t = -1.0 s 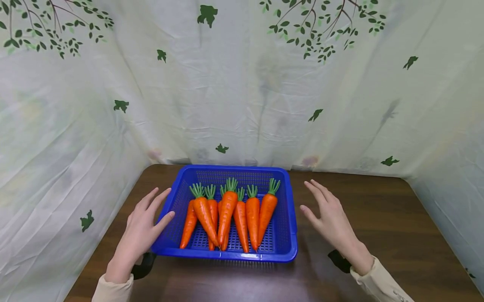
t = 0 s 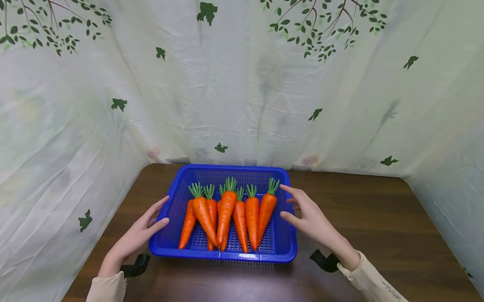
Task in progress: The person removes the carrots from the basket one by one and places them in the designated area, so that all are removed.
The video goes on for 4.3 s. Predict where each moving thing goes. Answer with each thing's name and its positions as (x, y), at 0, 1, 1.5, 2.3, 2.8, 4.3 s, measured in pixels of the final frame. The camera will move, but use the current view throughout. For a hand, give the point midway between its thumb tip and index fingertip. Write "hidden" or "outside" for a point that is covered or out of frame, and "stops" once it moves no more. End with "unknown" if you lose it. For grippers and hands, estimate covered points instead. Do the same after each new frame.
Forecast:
left hand: (162, 209) (164, 209) (164, 209) (168, 201) stops
right hand: (273, 199) (250, 208) (245, 206) (242, 205) (241, 202) (235, 206)

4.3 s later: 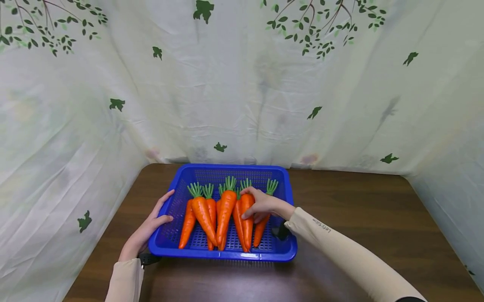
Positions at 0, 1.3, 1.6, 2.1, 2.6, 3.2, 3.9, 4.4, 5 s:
orange carrot with green top: (247, 215) (267, 200) (276, 198) (291, 195) (303, 194) (316, 193) (316, 196) (314, 200) (311, 206)
right hand: (234, 205) (255, 188) (265, 185) (280, 183) (293, 182) (307, 182) (308, 186) (305, 190) (301, 195)

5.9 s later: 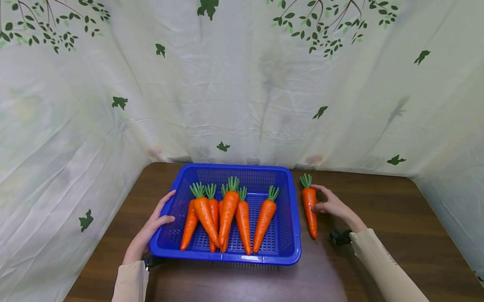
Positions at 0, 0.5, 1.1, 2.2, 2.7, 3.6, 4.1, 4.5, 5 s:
right hand: (304, 197) (305, 197) (304, 196) (303, 196) (308, 191) (296, 179) (275, 191) (265, 197) (258, 202)

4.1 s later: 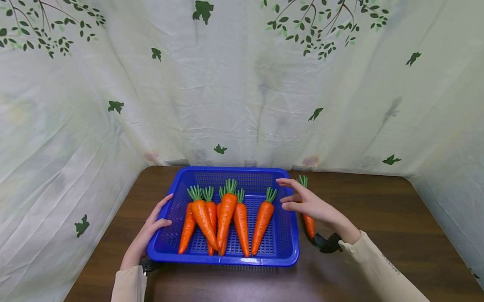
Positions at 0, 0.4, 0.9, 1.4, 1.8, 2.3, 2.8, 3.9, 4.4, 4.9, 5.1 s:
orange carrot with green top: (263, 220) (263, 220) (263, 220) (263, 220) (263, 220) (260, 221) (260, 221) (258, 215) (266, 208) (275, 201) (279, 199)
right hand: (272, 192) (262, 198) (255, 204) (252, 204) (250, 207) (248, 209) (247, 210) (246, 203) (256, 195) (265, 189) (269, 188)

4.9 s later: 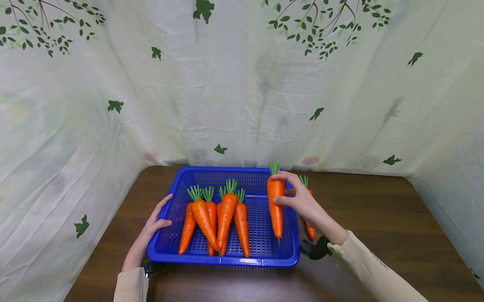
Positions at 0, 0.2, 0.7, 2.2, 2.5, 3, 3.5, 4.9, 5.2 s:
orange carrot with green top: (276, 201) (280, 200) (290, 199) (314, 199) (319, 201) (325, 201) (328, 205) (323, 210) (324, 210)
right hand: (265, 189) (270, 189) (280, 188) (306, 187) (311, 189) (316, 190) (319, 194) (315, 201) (314, 201)

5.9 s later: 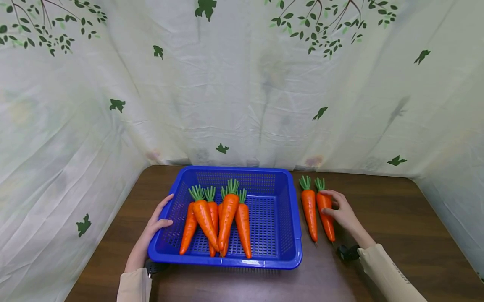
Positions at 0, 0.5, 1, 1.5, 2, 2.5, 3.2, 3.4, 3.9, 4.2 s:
right hand: (315, 201) (315, 200) (320, 195) (314, 189) (300, 188) (287, 189) (264, 187) (260, 187) (249, 189) (242, 192)

